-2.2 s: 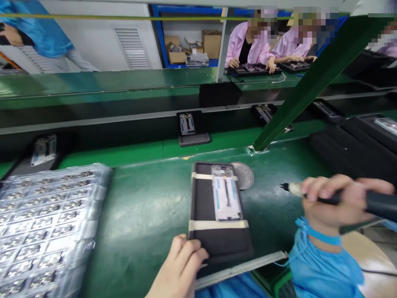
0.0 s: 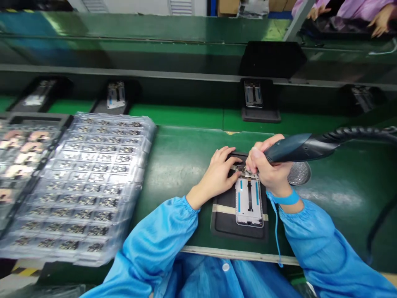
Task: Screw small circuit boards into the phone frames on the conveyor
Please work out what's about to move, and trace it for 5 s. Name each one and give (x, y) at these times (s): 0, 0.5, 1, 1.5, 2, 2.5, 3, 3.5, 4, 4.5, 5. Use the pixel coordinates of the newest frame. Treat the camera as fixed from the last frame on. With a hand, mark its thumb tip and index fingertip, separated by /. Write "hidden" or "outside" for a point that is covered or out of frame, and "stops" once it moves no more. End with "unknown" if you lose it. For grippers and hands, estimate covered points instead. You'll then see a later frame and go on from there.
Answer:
black electric screwdriver: (290, 149) (281, 152) (324, 159) (358, 175) (368, 171) (381, 175) (392, 170) (383, 171) (368, 177) (349, 185) (341, 185)
taped black tray with phone frame: (242, 199) (242, 199) (242, 199) (242, 199) (242, 199) (242, 199) (241, 177) (245, 173) stops
small circuit board: hidden hidden (129, 161) (228, 201) (255, 218) (254, 220) (251, 198) (252, 198) (255, 189) stops
left hand: (239, 173)/(242, 165) (208, 181)/(210, 178) (129, 158)/(121, 161) (221, 193)/(222, 198) (252, 219)/(254, 220) (242, 213)/(244, 203) (236, 195)/(243, 187) (238, 196)/(242, 186) (242, 187)/(246, 186) stops
right hand: (248, 150)/(263, 150) (245, 157)/(259, 156) (274, 154)/(289, 150) (322, 159)/(329, 165) (327, 155)/(330, 163) (341, 159)/(349, 162) (355, 153)/(359, 161) (347, 158)/(350, 164) unknown

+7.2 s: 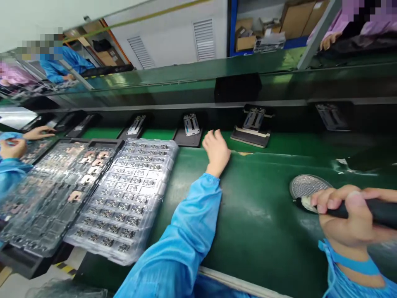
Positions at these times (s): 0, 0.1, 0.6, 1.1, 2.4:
black electric screwdriver: (369, 211) (377, 208) (389, 206) outside outside
black tray with phone frame: (190, 129) (190, 128) (204, 129) (246, 211) (257, 227)
left hand: (219, 146)/(217, 133) (201, 148)/(199, 138) (203, 150)/(215, 142) (237, 216)/(246, 210) (241, 200)/(242, 183)
right hand: (339, 194)/(364, 198) (342, 192)/(361, 196) (350, 187)/(369, 193) (360, 172)/(372, 183) (363, 184)/(376, 193)

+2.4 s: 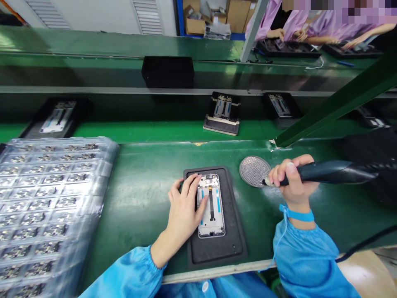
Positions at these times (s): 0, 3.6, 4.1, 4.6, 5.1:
black electric screwdriver: (316, 172) hidden hidden (281, 181) (300, 185)
small circuit board: hidden hidden (55, 175) (174, 203) (220, 231)
left hand: (200, 195)/(200, 178) (50, 174)/(43, 181) (64, 172)/(58, 175) (172, 204)/(171, 205) (216, 227)/(218, 229)

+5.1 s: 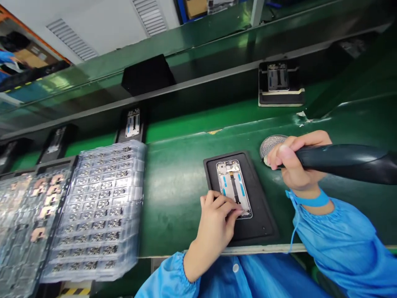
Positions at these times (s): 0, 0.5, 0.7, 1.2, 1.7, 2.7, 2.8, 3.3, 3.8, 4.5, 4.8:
black electric screwdriver: (332, 159) (330, 158) (338, 154) (373, 125) (366, 126) (294, 175) (289, 176) (278, 180) (281, 184) (369, 139) (368, 128)
black tray with phone frame: (239, 197) (239, 197) (239, 196) (242, 174) (241, 174) (241, 174) (241, 174) (241, 174) (234, 175) (198, 105) (198, 105)
black tray with phone frame: (131, 125) (131, 125) (131, 125) (131, 125) (131, 125) (131, 125) (131, 125) (131, 125) (131, 125) (160, 119) (165, 116)
small circuit board: (244, 213) (246, 214) (247, 215) (249, 188) (249, 189) (249, 189) (249, 189) (249, 189) (249, 189) hidden hidden
left hand: (240, 209)/(242, 211) (239, 211)/(239, 204) (238, 211)/(237, 197) (244, 187)/(240, 167) (244, 188)/(242, 168) (242, 187)/(245, 170) (243, 187)/(246, 170) (245, 187)/(248, 170) (255, 225)/(245, 178) (164, 138)/(162, 134) (170, 130)/(175, 126)
right hand: (275, 150)/(290, 152) (277, 148)/(289, 152) (293, 144)/(309, 144) (328, 120)/(341, 124) (325, 119)/(337, 125) (268, 186)/(272, 176) (259, 184)/(262, 177) (253, 186)/(258, 178) (248, 187)/(257, 182) (327, 128)/(348, 130) (317, 125)/(335, 128)

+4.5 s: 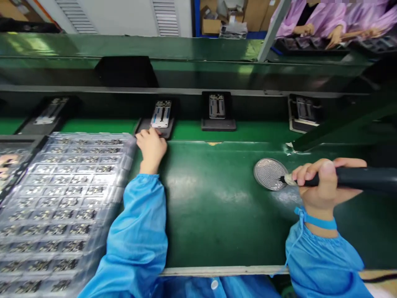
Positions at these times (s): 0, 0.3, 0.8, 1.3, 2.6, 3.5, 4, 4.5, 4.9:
black electric screwdriver: (350, 178) (349, 169) (344, 170) (355, 181) (266, 166) hidden hidden (319, 197) (323, 192)
black tray with phone frame: (158, 118) (167, 117) (205, 182) (226, 219) (231, 223) stops
small circuit board: hidden hidden hidden hidden hidden hidden (92, 201) (130, 195) (244, 239)
left hand: (161, 139)/(159, 134) (170, 132)/(175, 129) (213, 222)/(227, 218) (218, 180)/(219, 166) (226, 189)/(234, 172) (201, 201)/(205, 194) (99, 199)/(98, 200) (135, 195)/(133, 196) (238, 240)/(240, 240)
right hand: (320, 162)/(334, 167) (312, 158)/(322, 163) (310, 160)/(320, 166) (315, 167)/(328, 169) (232, 167)/(244, 166) unknown

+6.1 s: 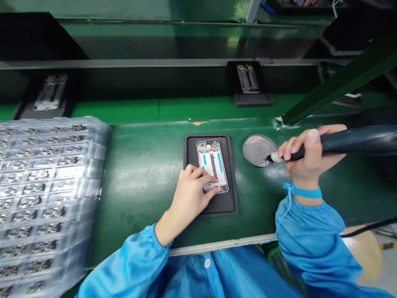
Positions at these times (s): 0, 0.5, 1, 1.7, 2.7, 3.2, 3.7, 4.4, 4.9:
black electric screwdriver: (335, 143) (333, 143) (338, 148) (274, 171) (287, 186) (275, 178) (284, 180) (328, 142) (329, 141)
black tray with phone frame: (210, 175) (210, 172) (210, 172) (210, 172) (210, 147) (198, 87) stops
black tray with phone frame: (48, 96) (48, 96) (48, 96) (48, 96) (48, 96) (48, 96) (118, 100) (154, 139) (210, 196)
small circuit board: (222, 189) (223, 185) (223, 185) (223, 185) (221, 158) hidden hidden hidden hidden
left hand: (216, 188)/(215, 186) (215, 190)/(213, 184) (217, 182)/(219, 179) (218, 181)/(222, 178) (218, 179)/(212, 153) (150, 111)/(136, 97) (142, 114)/(131, 107) (165, 157)/(178, 153) (209, 195)/(218, 189)
right hand: (308, 131)/(316, 137) (302, 132)/(309, 139) (308, 137)/(318, 141) (238, 175)/(247, 171) (246, 177)/(255, 179) (253, 170)/(266, 172) (255, 166)/(267, 169) (301, 133)/(306, 137) (305, 131)/(308, 136)

